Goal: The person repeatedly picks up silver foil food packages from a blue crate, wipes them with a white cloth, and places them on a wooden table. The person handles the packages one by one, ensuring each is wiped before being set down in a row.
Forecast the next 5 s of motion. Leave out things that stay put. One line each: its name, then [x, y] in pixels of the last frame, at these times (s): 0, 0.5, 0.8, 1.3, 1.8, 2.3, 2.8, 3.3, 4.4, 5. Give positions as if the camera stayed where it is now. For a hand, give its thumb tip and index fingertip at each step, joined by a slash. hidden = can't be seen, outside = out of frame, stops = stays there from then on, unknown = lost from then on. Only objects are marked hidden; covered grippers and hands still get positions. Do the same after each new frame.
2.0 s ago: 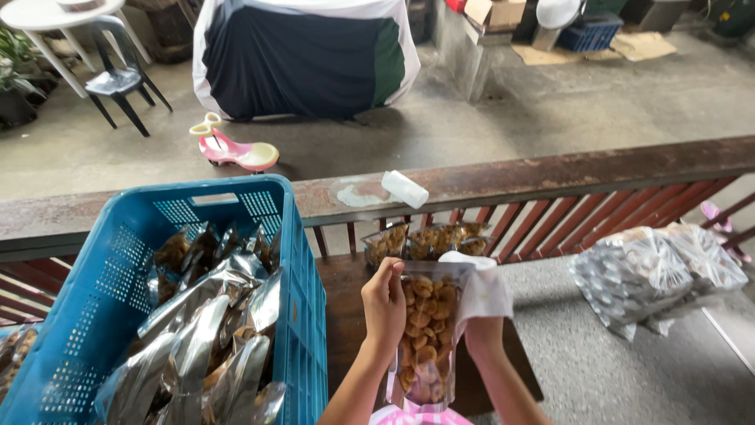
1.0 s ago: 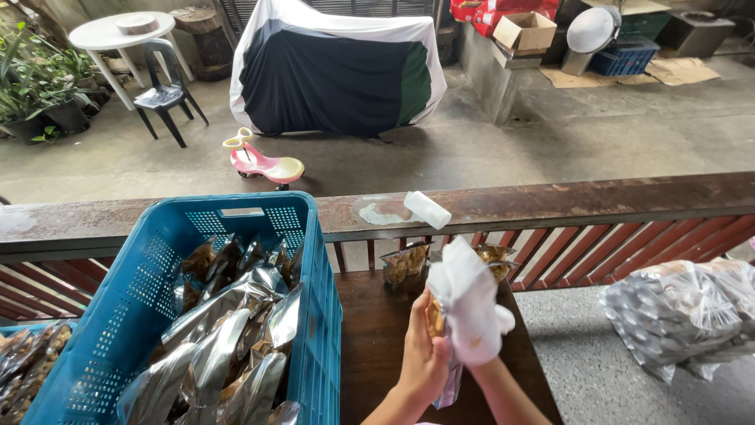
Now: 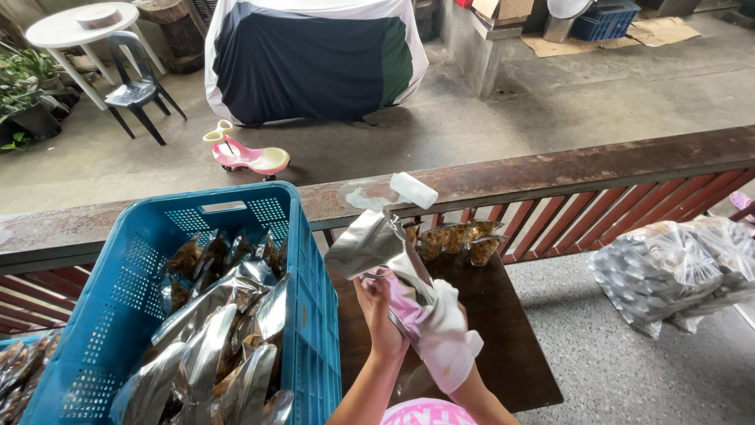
white cloth: [448, 336] [470, 340] [449, 323] [453, 354] [487, 341] [488, 307] [494, 312] [433, 334] [340, 346] [491, 336]
silver foil snack pouch: [383, 269] [419, 275] [432, 284] [420, 282] [474, 283] [456, 252] [450, 245] stops
silver foil snack pouch: hidden hidden hidden hidden hidden hidden hidden hidden [202, 348] [403, 362]
left hand: [377, 284]/[375, 269] [375, 268]/[374, 243] [406, 312]/[423, 251] [403, 284]/[403, 254] [468, 276]/[465, 261] [442, 252]/[442, 238] [472, 299]/[469, 290] [417, 293]/[417, 285] [182, 371]/[177, 361] [391, 281]/[392, 296]
right hand: [426, 310]/[439, 288] [437, 346]/[449, 313] [421, 337]/[447, 278] [456, 329]/[454, 322] [483, 302]/[484, 284] [465, 256]/[474, 243] [472, 301]/[470, 293] [426, 321]/[414, 326] [310, 350]/[305, 334] [459, 325]/[462, 310]

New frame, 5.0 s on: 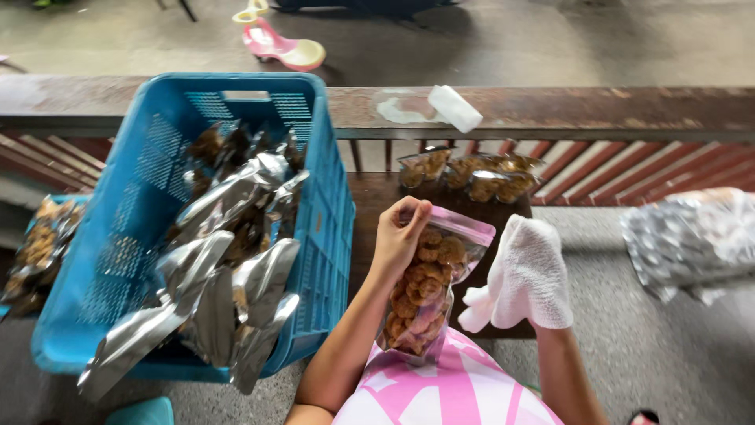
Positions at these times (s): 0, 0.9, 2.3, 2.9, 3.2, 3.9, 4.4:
white cloth: [524, 274] [566, 271] [557, 251] [559, 255] [582, 272] [525, 276] [525, 222]
silver foil snack pouch: [427, 281] [482, 314] [485, 307] [486, 307] [478, 295] [512, 223] [481, 266]
left hand: [430, 202]/[427, 218] [508, 252]/[527, 239] [504, 247]/[511, 237] [500, 252]/[511, 240] [492, 226]/[488, 227] [510, 227]/[487, 190] [466, 235]/[499, 231]
right hand: [493, 257]/[499, 243] [535, 278]/[534, 261] [533, 254]/[528, 236] [536, 256]/[528, 238] [560, 267]/[553, 248] [492, 261]/[501, 244] [507, 224]/[516, 206]

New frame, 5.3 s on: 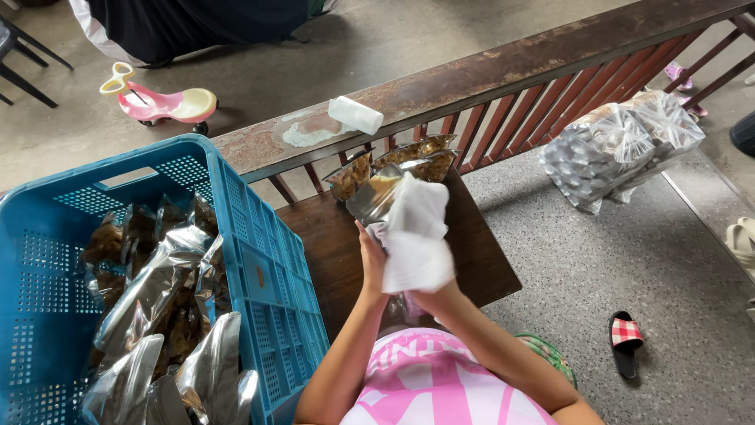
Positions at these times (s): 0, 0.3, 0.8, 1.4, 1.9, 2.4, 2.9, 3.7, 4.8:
white cloth: [415, 236] [411, 231] [422, 254] [416, 279] [414, 258] [416, 235] [431, 234] [448, 266] [419, 229]
silver foil snack pouch: [380, 213] [382, 211] [381, 205] [402, 196] [400, 202] [386, 208] [395, 215] [417, 231] [390, 188]
left hand: [358, 233]/[382, 212] [395, 235]/[397, 216] [381, 224]/[388, 224] [351, 189]/[356, 178] [349, 226]/[382, 200] [361, 229]/[394, 199] [369, 233]/[410, 208] [410, 210]/[408, 197] [393, 198]/[383, 196]
right hand: [397, 249]/[398, 227] [402, 247]/[404, 220] [393, 260]/[406, 223] [454, 248]/[453, 232] [394, 293]/[398, 256] [382, 266]/[391, 234] [390, 260]/[395, 233] [418, 246]/[420, 222] [395, 212]/[394, 215]

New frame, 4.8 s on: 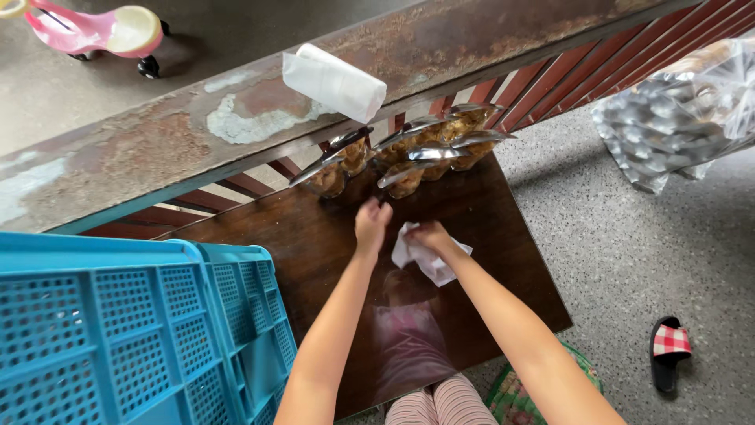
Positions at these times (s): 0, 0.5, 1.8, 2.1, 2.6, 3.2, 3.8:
white cloth: [429, 254] [435, 345] outside outside outside outside outside
left hand: [393, 201]/[379, 193] [418, 322]/[421, 302] outside outside outside outside outside
right hand: [396, 229]/[394, 229] [470, 342]/[448, 275] outside outside outside/[286, 419] outside outside

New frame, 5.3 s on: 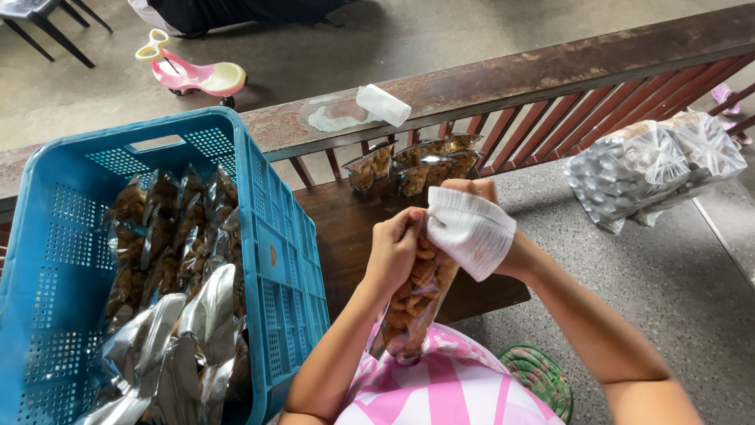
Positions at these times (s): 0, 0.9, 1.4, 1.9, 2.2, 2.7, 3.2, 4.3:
white cloth: [470, 230] [494, 218] [446, 228] [445, 223] [477, 232] [453, 251] [430, 253] [420, 250]
silver foil snack pouch: [419, 289] [412, 285] [404, 288] [410, 288] [405, 274] [417, 246] [397, 277] [358, 209]
left hand: [417, 216]/[428, 215] [410, 216]/[403, 222] [398, 218]/[400, 215] [409, 213]/[408, 217] [393, 201]/[393, 205] [385, 184]/[370, 182] [407, 220]/[402, 196] [357, 227]/[358, 209]
right hand: [444, 236]/[438, 214] [467, 241]/[462, 211] [435, 248]/[425, 221] [437, 239]/[418, 216] [458, 239]/[452, 208] [443, 235]/[427, 229] [408, 263]/[416, 227] [394, 250]/[400, 211]

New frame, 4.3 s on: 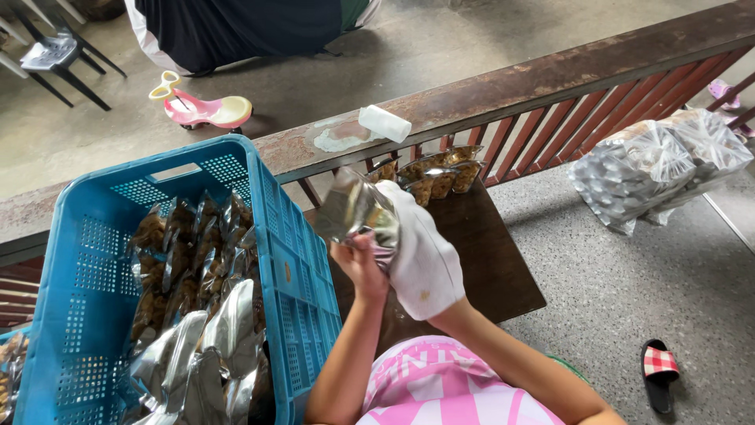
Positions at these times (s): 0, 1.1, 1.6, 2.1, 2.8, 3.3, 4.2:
white cloth: [422, 254] [417, 237] [417, 256] [442, 297] [412, 228] [414, 225] [465, 225]
silver foil snack pouch: [360, 218] [382, 226] [382, 204] [387, 243] [402, 207] [391, 200] [391, 200]
left hand: [360, 236]/[361, 220] [371, 250]/[383, 220] [357, 223]/[372, 214] [367, 218]/[373, 215] [387, 214]/[392, 196] [384, 197]/[368, 193] [456, 186]/[463, 174]
right hand: [397, 255]/[400, 217] [404, 246]/[408, 215] [400, 271]/[398, 242] [442, 296]/[440, 281] [387, 203]/[395, 190] [407, 220]/[403, 215] [457, 228]/[455, 223]

